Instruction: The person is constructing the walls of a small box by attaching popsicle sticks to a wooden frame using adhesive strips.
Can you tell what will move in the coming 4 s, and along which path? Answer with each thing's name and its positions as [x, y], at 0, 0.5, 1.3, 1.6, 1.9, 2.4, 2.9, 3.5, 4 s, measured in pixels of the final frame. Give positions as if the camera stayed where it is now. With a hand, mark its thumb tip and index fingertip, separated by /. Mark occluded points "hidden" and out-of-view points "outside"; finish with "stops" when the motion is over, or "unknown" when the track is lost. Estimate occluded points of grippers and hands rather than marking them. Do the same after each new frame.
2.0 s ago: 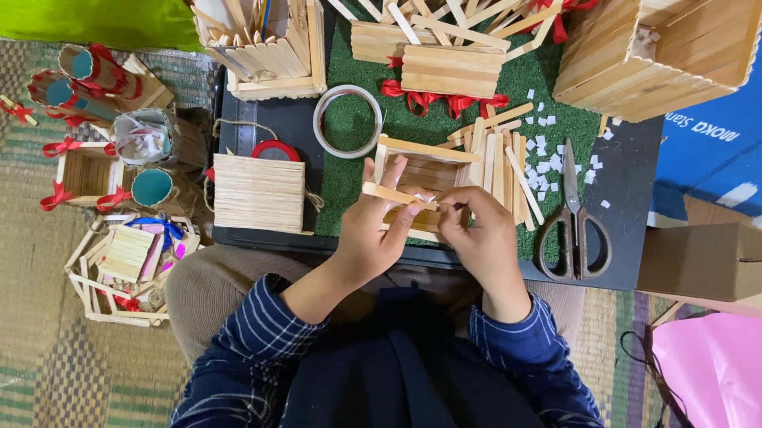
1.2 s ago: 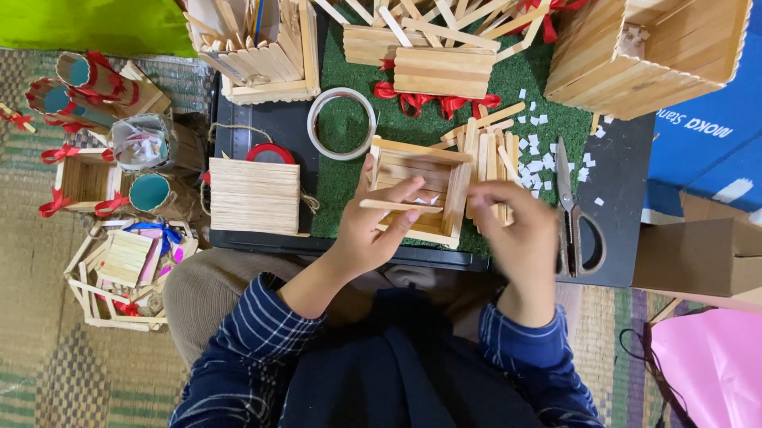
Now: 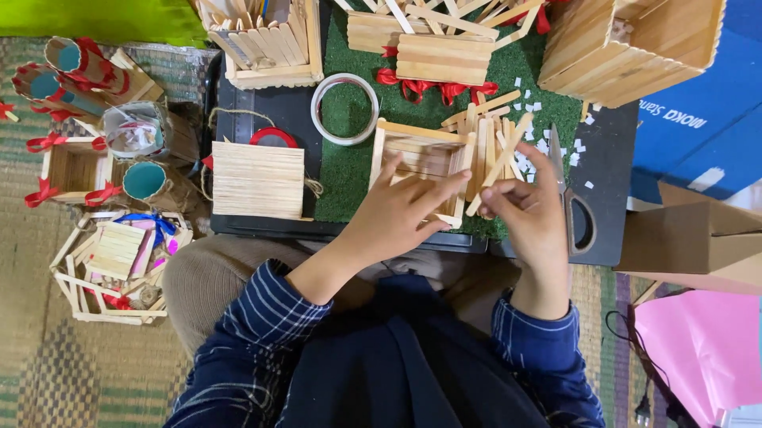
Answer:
wooden popsicle stick: [500, 164] [469, 179] stops
left hand: [449, 222]/[466, 171] [445, 224]/[465, 160] [445, 220]/[463, 154] stops
right hand: [488, 189]/[519, 145] [470, 204]/[482, 166] [473, 201]/[483, 165] [474, 202]/[484, 167] [474, 199]/[483, 165] [472, 200]/[483, 164] [468, 201]/[481, 166] [467, 200]/[482, 167] [468, 217]/[474, 204]

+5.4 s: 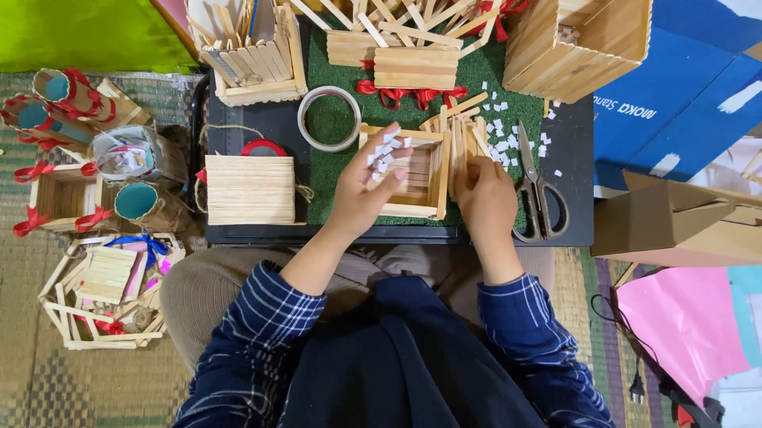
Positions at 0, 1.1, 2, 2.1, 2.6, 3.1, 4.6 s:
wooden popsicle stick: hidden [489, 139] [470, 131] [443, 138] [374, 191] [365, 183] [357, 179]
left hand: [405, 173]/[394, 125] [365, 151]/[358, 109] [363, 161]/[356, 101] [368, 172]/[355, 98] [385, 185]/[365, 114] [356, 163]/[330, 111] [352, 154]/[325, 103]
right hand: [457, 172]/[472, 164] [499, 154]/[498, 150] [481, 153]/[483, 147] [454, 158]/[458, 150] [394, 204]/[393, 197] [482, 155]/[486, 147] [442, 179]/[440, 179]

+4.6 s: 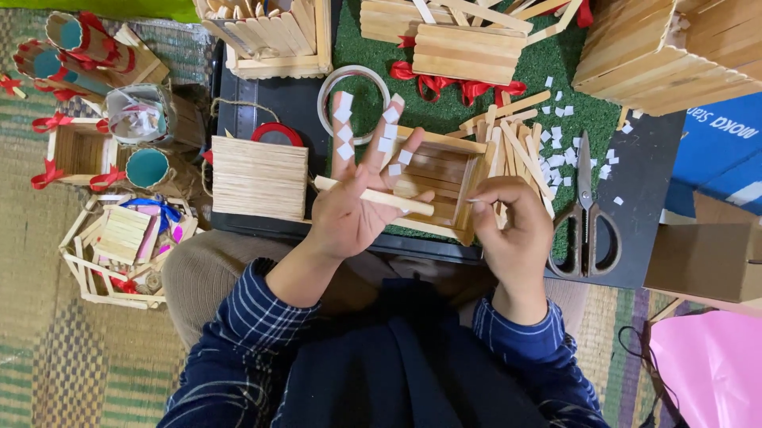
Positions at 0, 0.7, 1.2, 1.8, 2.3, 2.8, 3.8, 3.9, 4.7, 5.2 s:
wooden popsicle stick: [374, 196] [374, 204] [374, 202] [366, 197] [370, 203] [388, 202] [427, 273] [427, 272] [385, 226] [428, 251]
left hand: [370, 167]/[343, 93] [377, 182]/[337, 106] [382, 187]/[340, 106] [359, 169]/[329, 104] [376, 185]/[328, 113] [376, 180]/[341, 114] [421, 289]/[390, 313] [423, 288]/[394, 316] [402, 235]/[365, 135] [418, 253]/[452, 175]
right hand: [481, 199]/[478, 198] [438, 215]/[441, 211] [433, 222]/[430, 207] [449, 213]/[439, 213] [429, 209]/[430, 194] [441, 208]/[446, 191] [416, 226]/[422, 217] [416, 226]/[422, 218] [516, 188]/[518, 167] [444, 269]/[443, 280]

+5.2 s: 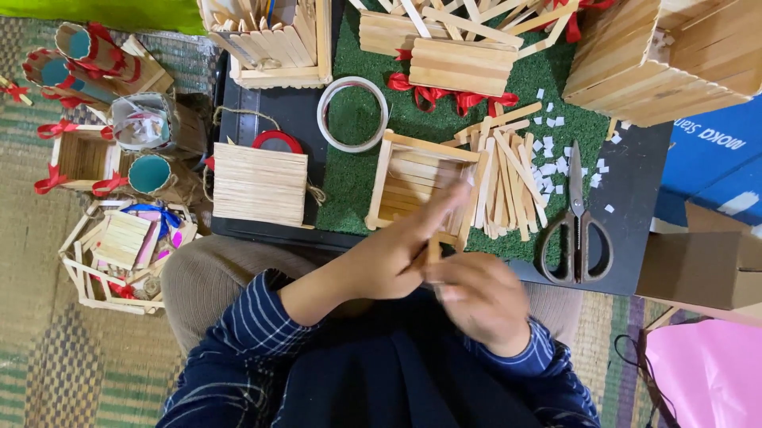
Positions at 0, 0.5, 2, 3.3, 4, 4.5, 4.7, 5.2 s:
wooden popsicle stick: [433, 253] [403, 212] [395, 216] [401, 250] [405, 248] [399, 238] stops
left hand: [423, 255]/[457, 178] [413, 215]/[366, 136] [400, 217]/[350, 158] [419, 237]/[408, 235] [417, 233]/[396, 226] [408, 228]/[372, 204] [409, 227]/[366, 195] [411, 234]/[372, 207]
right hand: [449, 272]/[448, 281] [461, 218]/[508, 183] [453, 210]/[466, 204] [448, 207]/[447, 210] [447, 204]/[446, 207] [455, 206]/[449, 202] [460, 206]/[455, 197] [443, 211]/[448, 203]

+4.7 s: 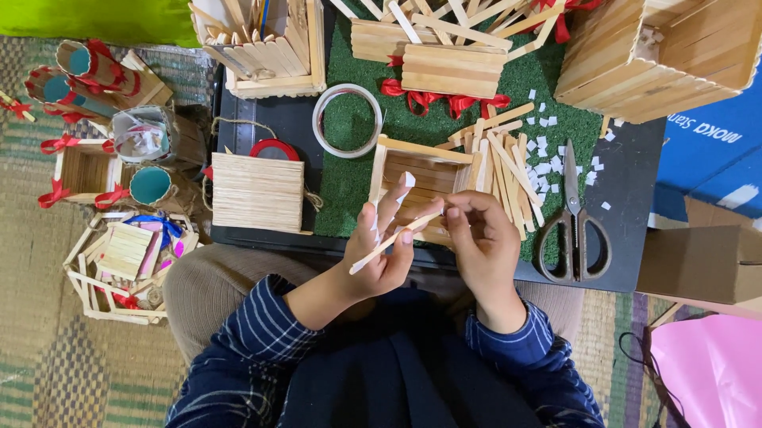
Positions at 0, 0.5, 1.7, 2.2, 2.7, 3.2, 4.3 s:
wooden popsicle stick: [396, 239] [395, 244] [398, 239] [398, 221] [408, 213] [428, 232] [380, 190]
left hand: [405, 230]/[360, 199] [407, 237]/[366, 211] [408, 231]/[367, 199] [406, 221]/[352, 167] [420, 213]/[414, 138] [423, 246]/[467, 212] [409, 194]/[358, 126]
right hand: [455, 208]/[450, 200] [439, 213]/[444, 205] [445, 207]/[438, 204] [462, 214]/[459, 212] [568, 165]/[564, 162] [464, 205]/[452, 188] [433, 196]/[432, 186]

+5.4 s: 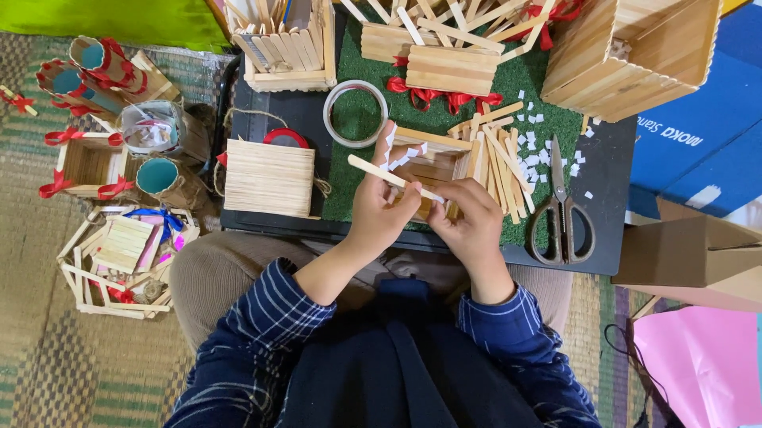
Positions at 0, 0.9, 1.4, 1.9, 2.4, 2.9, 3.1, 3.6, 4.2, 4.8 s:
wooden popsicle stick: [395, 180] [400, 192] [404, 200] [404, 215] [401, 218] [390, 182] [392, 178] [393, 170] [457, 133] [378, 171]
left hand: [417, 190]/[382, 121] [424, 198]/[404, 138] [429, 205]/[420, 144] [431, 223]/[434, 165] [426, 231]/[428, 166] [414, 195]/[401, 135] [417, 192]/[403, 133] [421, 182]/[402, 128] [360, 127]/[332, 75] [386, 165]/[340, 74]
right hand: [436, 194]/[431, 193] [445, 206]/[435, 207] [444, 217]/[437, 218] [444, 227]/[436, 230] [444, 238]/[439, 239] [558, 170]/[562, 164] [572, 169]/[567, 148] [428, 189]/[426, 181] [476, 161]/[480, 152] [385, 200]/[390, 192]

